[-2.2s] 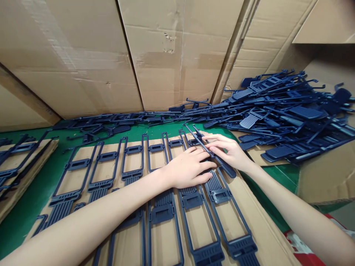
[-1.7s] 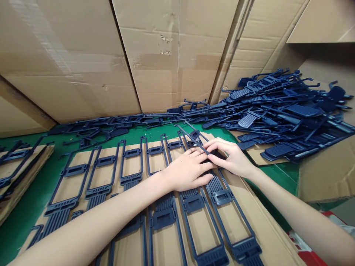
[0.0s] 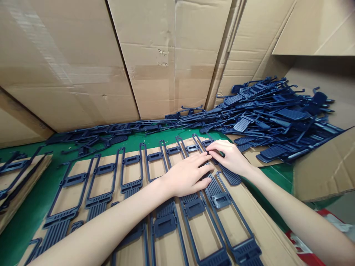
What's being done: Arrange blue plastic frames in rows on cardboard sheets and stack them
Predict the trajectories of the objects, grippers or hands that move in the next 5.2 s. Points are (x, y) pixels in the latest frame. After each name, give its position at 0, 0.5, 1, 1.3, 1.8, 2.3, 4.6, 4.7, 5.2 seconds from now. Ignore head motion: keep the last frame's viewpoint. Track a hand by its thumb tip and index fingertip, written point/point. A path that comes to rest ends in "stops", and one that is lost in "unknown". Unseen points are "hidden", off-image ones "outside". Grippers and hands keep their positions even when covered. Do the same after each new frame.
blue plastic frame: hidden hidden hidden hidden hidden hidden (219, 168) (217, 168) (308, 197)
blue plastic frame: (242, 124) (242, 124) (242, 124) (242, 127) (241, 125) (217, 122) (233, 127) stops
right hand: (210, 151)/(207, 153) (211, 152)/(206, 154) (237, 131)/(235, 126) (238, 133)/(236, 127) (240, 132)/(236, 130) (214, 125)/(212, 125) (227, 166)/(225, 162) (227, 165)/(224, 162) (276, 157)/(265, 166)

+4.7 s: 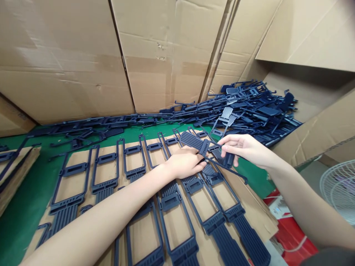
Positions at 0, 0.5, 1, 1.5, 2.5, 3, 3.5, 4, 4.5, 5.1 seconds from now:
blue plastic frame: (212, 153) (278, 164) (271, 188) (261, 188) (248, 189) (254, 188) (255, 181) (245, 186) stops
left hand: (206, 163)/(204, 160) (207, 164)/(209, 157) (207, 163)/(210, 157) (208, 163)/(211, 157) stops
right hand: (221, 148)/(218, 148) (257, 138)/(249, 147) (277, 161)/(253, 156) (253, 158)/(237, 155) (238, 158)/(233, 158) (242, 165)/(240, 166) (247, 159)/(245, 160) (233, 164)/(233, 159) (227, 162)/(226, 157) (228, 163)/(227, 157)

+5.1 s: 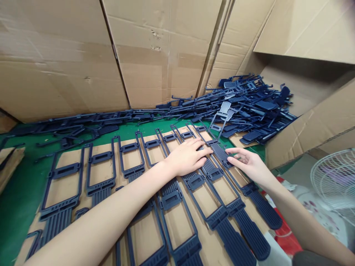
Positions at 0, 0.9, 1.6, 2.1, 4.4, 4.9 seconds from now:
blue plastic frame: (210, 140) (209, 140) (208, 140) (207, 140) (212, 146) (212, 147)
blue plastic frame: (243, 181) (243, 182) (243, 181) (243, 181) (248, 192) (248, 193)
cardboard sheet with rows of blue frames: (157, 199) (157, 199) (157, 199) (157, 199) (175, 194) (175, 193)
right hand: (227, 158)/(226, 152) (220, 160)/(213, 152) (221, 160)/(215, 154) (232, 158)/(224, 149) unknown

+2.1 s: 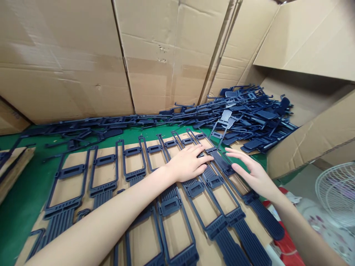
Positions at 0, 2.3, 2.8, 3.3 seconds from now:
blue plastic frame: (209, 147) (212, 153) stops
blue plastic frame: (244, 190) (248, 201) stops
cardboard sheet with rows of blue frames: (158, 203) (175, 201) (175, 200) (170, 203)

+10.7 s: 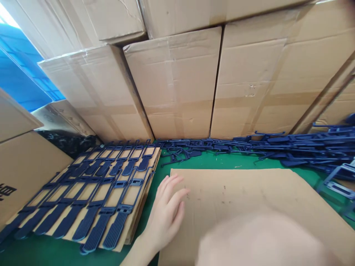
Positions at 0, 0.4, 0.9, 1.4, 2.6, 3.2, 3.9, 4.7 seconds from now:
blue plastic frame: (214, 145) (214, 145) (200, 150) (221, 143) (183, 187) (180, 210) (183, 208) (188, 207)
left hand: (178, 201)/(190, 193) (177, 185)/(175, 172) (178, 184)/(176, 172) (177, 184)/(176, 173) (182, 191)/(186, 176) (172, 182)/(177, 197) (174, 186)/(176, 174) (180, 185)/(179, 172)
right hand: (203, 244)/(192, 234) (216, 150)/(216, 147) (209, 154)/(213, 157) (235, 128)/(237, 137) (193, 159)/(200, 166) (190, 179)/(193, 179) (198, 173)/(195, 174) (190, 174)/(191, 172)

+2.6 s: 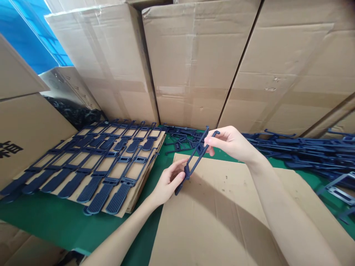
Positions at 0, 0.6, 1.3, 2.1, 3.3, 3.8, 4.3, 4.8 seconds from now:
blue plastic frame: (191, 164) (182, 188) (182, 188) (187, 189) (181, 183) stops
blue plastic frame: hidden hidden hidden hidden (191, 135) (205, 154) (251, 216) (199, 236)
left hand: (185, 172)/(190, 160) (175, 163)/(178, 178) (174, 169)/(178, 158) (180, 169)/(181, 156) (180, 168)/(180, 156) (180, 174)/(178, 151) (180, 173)/(185, 160) (177, 175)/(188, 174)
right hand: (203, 140)/(208, 150) (194, 163)/(196, 164) (199, 160)/(196, 161) (190, 160)/(191, 160) (201, 137)/(201, 138) unknown

